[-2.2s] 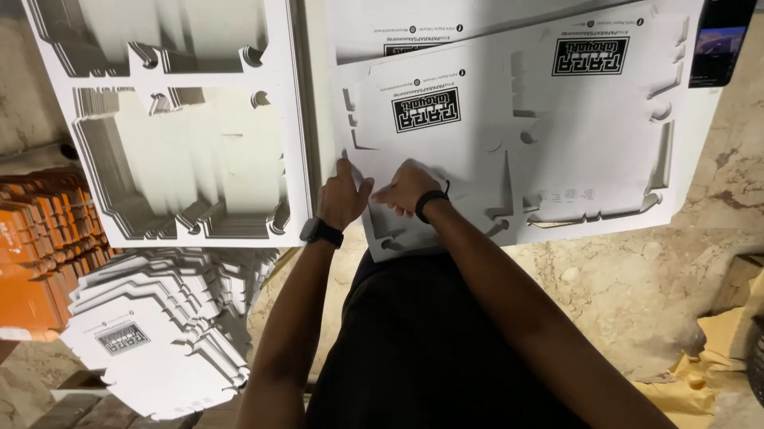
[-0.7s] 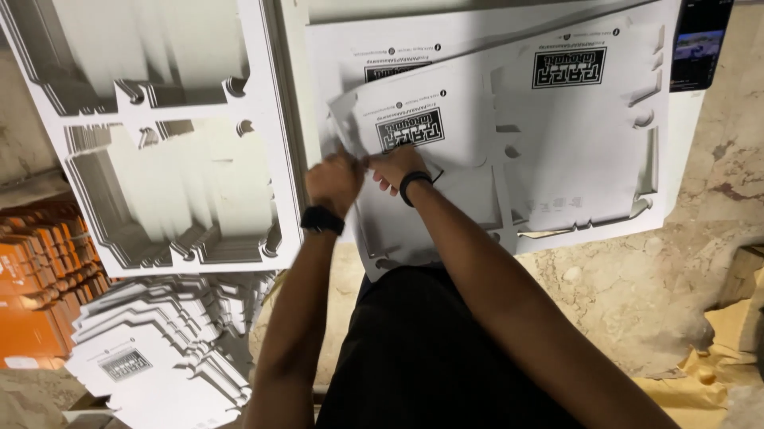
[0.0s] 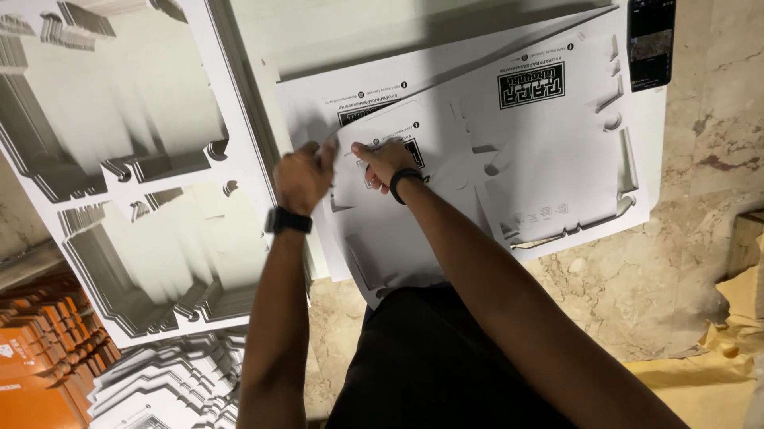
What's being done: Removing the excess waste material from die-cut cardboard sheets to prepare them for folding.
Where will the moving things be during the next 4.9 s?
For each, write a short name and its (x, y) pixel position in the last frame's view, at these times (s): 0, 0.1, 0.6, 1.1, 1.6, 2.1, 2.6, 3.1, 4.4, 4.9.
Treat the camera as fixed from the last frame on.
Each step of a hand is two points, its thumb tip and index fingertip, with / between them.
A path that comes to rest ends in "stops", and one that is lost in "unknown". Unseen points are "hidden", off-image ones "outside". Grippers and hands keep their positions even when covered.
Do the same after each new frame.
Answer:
left hand: (333, 148)/(324, 157) (350, 159)/(339, 169) (328, 177)/(306, 177) (348, 236)/(322, 214) (331, 223)/(325, 218) (339, 227)/(334, 220) (355, 236)/(337, 217) (338, 222)/(332, 233) (342, 221)/(332, 219) (345, 221)/(331, 221)
right hand: (348, 146)/(362, 175) (350, 144)/(362, 174) (360, 148)/(367, 167) (360, 212)/(368, 220) (343, 228)/(365, 238) (347, 226)/(366, 238) (354, 227)/(376, 235) (361, 226)/(383, 232) (335, 235)/(359, 241) (341, 230)/(361, 239)

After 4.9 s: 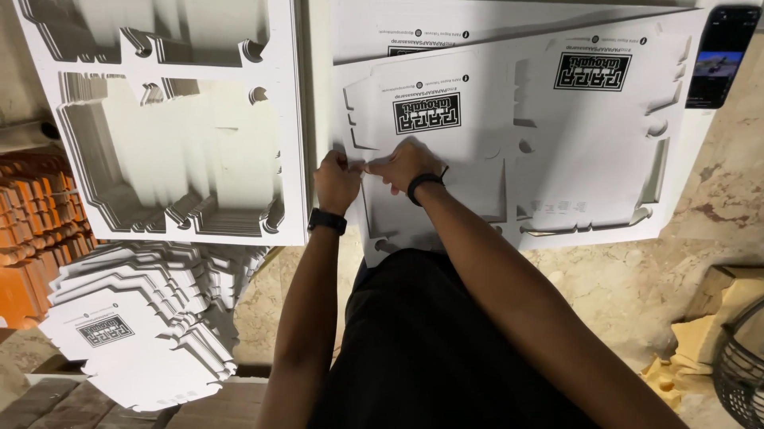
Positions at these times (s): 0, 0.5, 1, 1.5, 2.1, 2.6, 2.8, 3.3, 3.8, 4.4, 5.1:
white die-cut cardboard sheet stack with waste frame: (509, 141) (510, 144) (510, 145) (510, 145) (510, 143) (510, 147) (507, 146) (510, 151) (515, 139) (518, 136) (524, 139)
left hand: (363, 166)/(348, 163) (360, 169)/(352, 165) (360, 166)/(348, 159) (371, 175)/(363, 170) (373, 186)/(358, 176) (372, 182)/(355, 167) (360, 185)/(341, 172) (362, 186)/(341, 163) (483, 90)/(472, 59) (490, 88)/(477, 55) (499, 87)/(496, 59)
right hand: (367, 167)/(384, 183) (380, 170)/(385, 184) (368, 175)/(385, 188) (372, 161)/(385, 182) (377, 191)/(392, 199) (385, 190)/(391, 193) (404, 175)/(405, 170) (522, 90)/(532, 68) (471, 54)/(479, 36) (488, 69)/(482, 47) (507, 86)/(503, 73)

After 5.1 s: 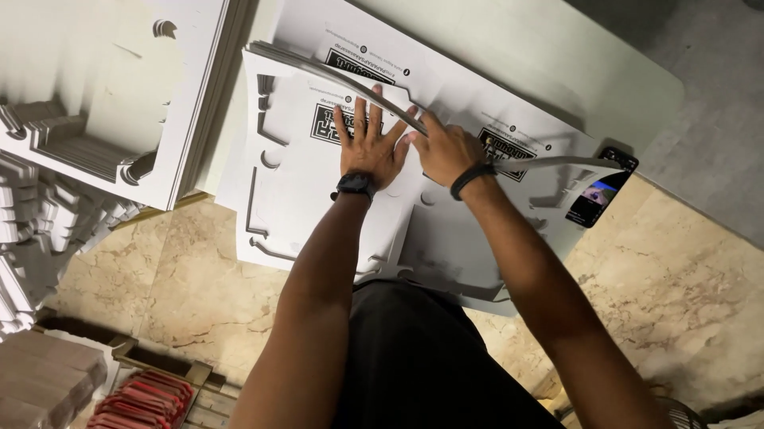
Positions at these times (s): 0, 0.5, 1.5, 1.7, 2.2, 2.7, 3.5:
white die-cut cardboard sheet stack with waste frame: (415, 191) (405, 231) (408, 192) (412, 192) (414, 192) (412, 190) (398, 183)
left hand: (413, 134)/(417, 107) (410, 140)/(415, 111) (396, 192)/(380, 122) (398, 192)/(377, 119) (401, 190)/(379, 119) (402, 193)/(380, 120) (395, 192)/(377, 117)
right hand: (414, 135)/(417, 123) (389, 222)/(401, 211) (408, 182)/(423, 178) (409, 182)/(420, 172) (414, 181)/(422, 175) (411, 184)/(419, 185) (394, 187)/(412, 199)

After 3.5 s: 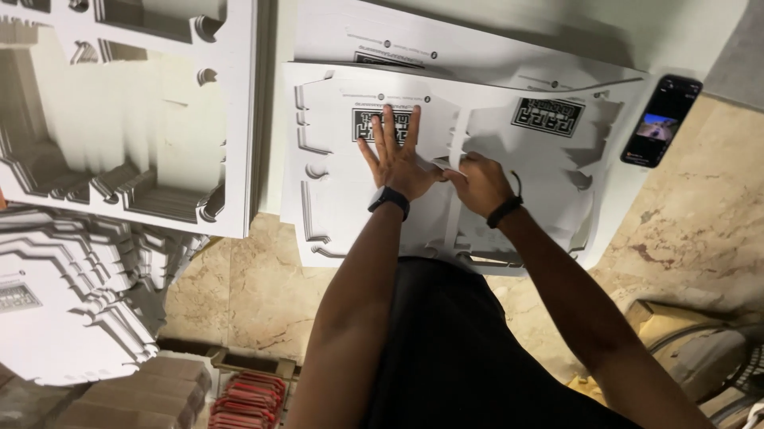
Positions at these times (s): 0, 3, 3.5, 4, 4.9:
white die-cut cardboard sheet stack with waste frame: (455, 169) (306, 182) stops
left hand: (447, 176)/(416, 107) (395, 147)/(389, 131) unknown

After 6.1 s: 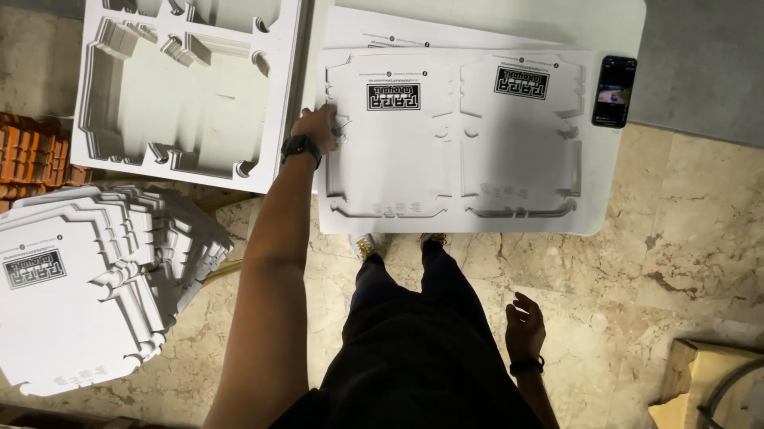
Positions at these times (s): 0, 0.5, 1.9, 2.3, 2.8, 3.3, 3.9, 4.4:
white die-cut cardboard sheet stack with waste frame: (456, 141) (449, 142) (461, 137) (465, 132) (470, 131) (452, 148) (460, 140) (462, 133)
left hand: (334, 144)/(333, 110) (335, 134)/(329, 116) (368, 235)/(342, 177) (340, 239)/(339, 197) (322, 214)/(325, 175) (349, 207)/(319, 157) (338, 145)/(337, 121) (338, 140)/(334, 119)
right hand: (512, 305)/(516, 293) (552, 259)/(557, 248) (566, 232)/(576, 188) (591, 231)/(587, 187) (638, 215)/(624, 174) (582, 235)/(579, 197) (581, 236)/(582, 194) (593, 178)/(596, 136)

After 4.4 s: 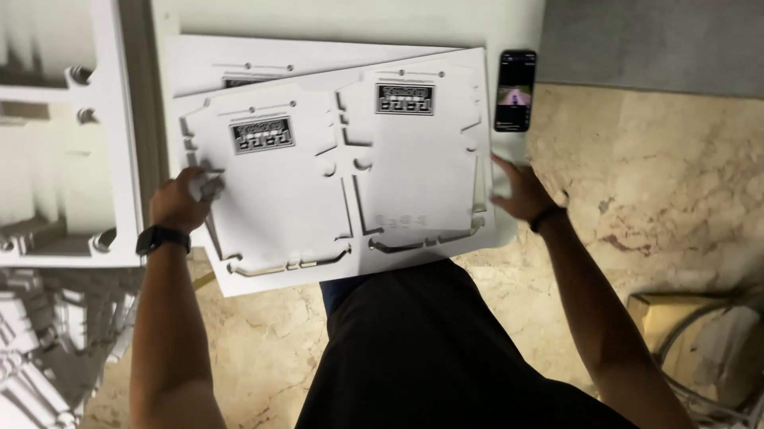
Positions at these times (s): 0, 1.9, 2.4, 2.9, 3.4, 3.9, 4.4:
white die-cut cardboard sheet stack with waste frame: (346, 169) (328, 184) (325, 174) (327, 169) stops
left hand: (212, 195)/(204, 171) (29, 283)/(16, 225) (152, 212)/(155, 172) (155, 209)/(155, 167) (151, 202)/(158, 156) stops
right hand: (492, 201)/(491, 154) (506, 186)/(505, 148) (460, 163)/(455, 129) (468, 162)/(463, 131) (459, 158)/(455, 125) (466, 161)/(462, 127) (469, 160)/(460, 130)

